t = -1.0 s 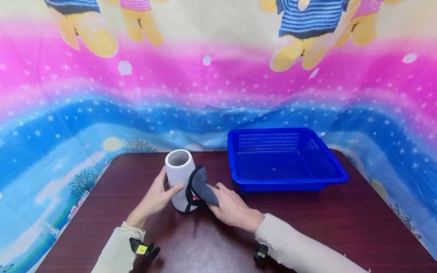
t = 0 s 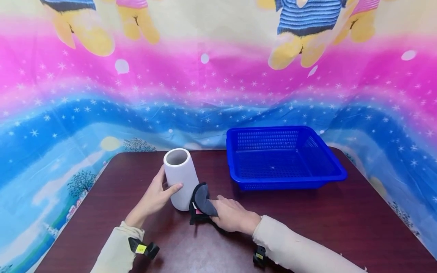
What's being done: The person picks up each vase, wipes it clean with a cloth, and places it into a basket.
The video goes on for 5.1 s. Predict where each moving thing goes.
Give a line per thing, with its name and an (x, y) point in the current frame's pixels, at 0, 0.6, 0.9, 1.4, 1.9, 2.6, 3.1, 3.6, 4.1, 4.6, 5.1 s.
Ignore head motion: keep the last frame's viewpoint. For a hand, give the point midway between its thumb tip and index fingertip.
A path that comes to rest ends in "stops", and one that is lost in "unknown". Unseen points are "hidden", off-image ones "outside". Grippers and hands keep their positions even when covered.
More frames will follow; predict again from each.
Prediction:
gray cloth with black trim: (203, 202) (204, 202) (205, 203) (209, 198) (208, 186) (199, 169) (195, 169) (195, 172) (197, 176) (198, 180) (199, 183)
right hand: (210, 216) (209, 214) (210, 214) (217, 209) (216, 194) (205, 178) (200, 177) (202, 182) (202, 186) (203, 190) (204, 193)

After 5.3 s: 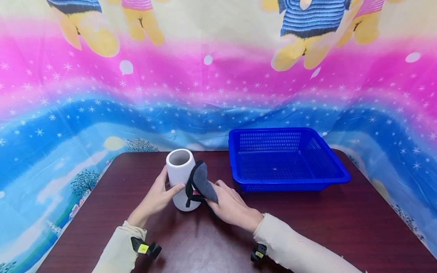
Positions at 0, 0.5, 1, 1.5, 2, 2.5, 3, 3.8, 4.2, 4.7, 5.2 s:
gray cloth with black trim: (201, 184) (203, 189) (205, 196) (206, 202) (209, 203) stops
right hand: (207, 194) (208, 200) (211, 207) (213, 213) (216, 214) stops

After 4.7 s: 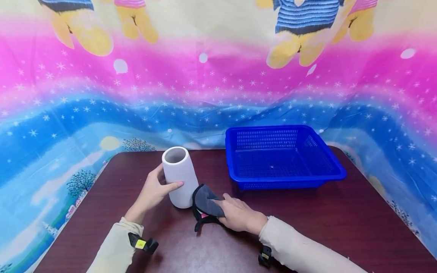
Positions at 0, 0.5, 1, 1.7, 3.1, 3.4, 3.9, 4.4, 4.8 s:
gray cloth with black trim: (206, 203) (206, 203) (206, 203) (209, 196) (194, 170) (194, 172) (196, 173) (197, 175) (198, 179)
right hand: (214, 212) (214, 211) (215, 211) (218, 201) (198, 176) (199, 182) (199, 184) (201, 187) (203, 192)

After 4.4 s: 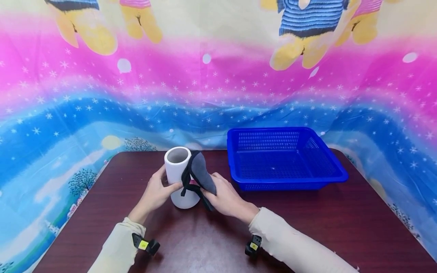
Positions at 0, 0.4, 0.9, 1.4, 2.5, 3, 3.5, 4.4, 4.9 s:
gray cloth with black trim: (199, 175) (200, 179) (201, 182) (202, 188) (204, 196) (204, 199) (205, 201) stops
right hand: (203, 187) (205, 192) (206, 195) (208, 201) (210, 211) (212, 214) (214, 216) stops

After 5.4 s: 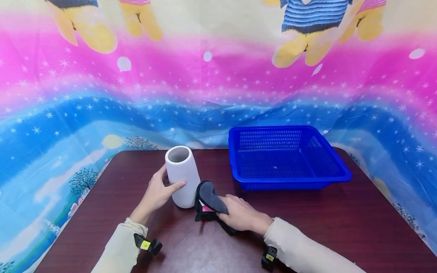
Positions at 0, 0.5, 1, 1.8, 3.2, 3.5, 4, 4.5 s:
gray cloth with black trim: (210, 199) (211, 193) (210, 186) (203, 172) (196, 171) (197, 171) (199, 174) (201, 178)
right hand: (218, 213) (219, 205) (216, 197) (207, 182) (201, 181) (202, 183) (204, 188) (207, 191)

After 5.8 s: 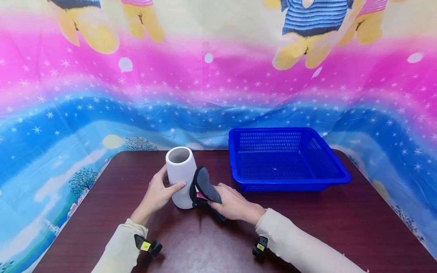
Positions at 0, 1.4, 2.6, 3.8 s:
gray cloth with black trim: (205, 188) (206, 200) (211, 198) (225, 202)
right hand: (211, 203) (215, 215) (220, 204) (235, 207)

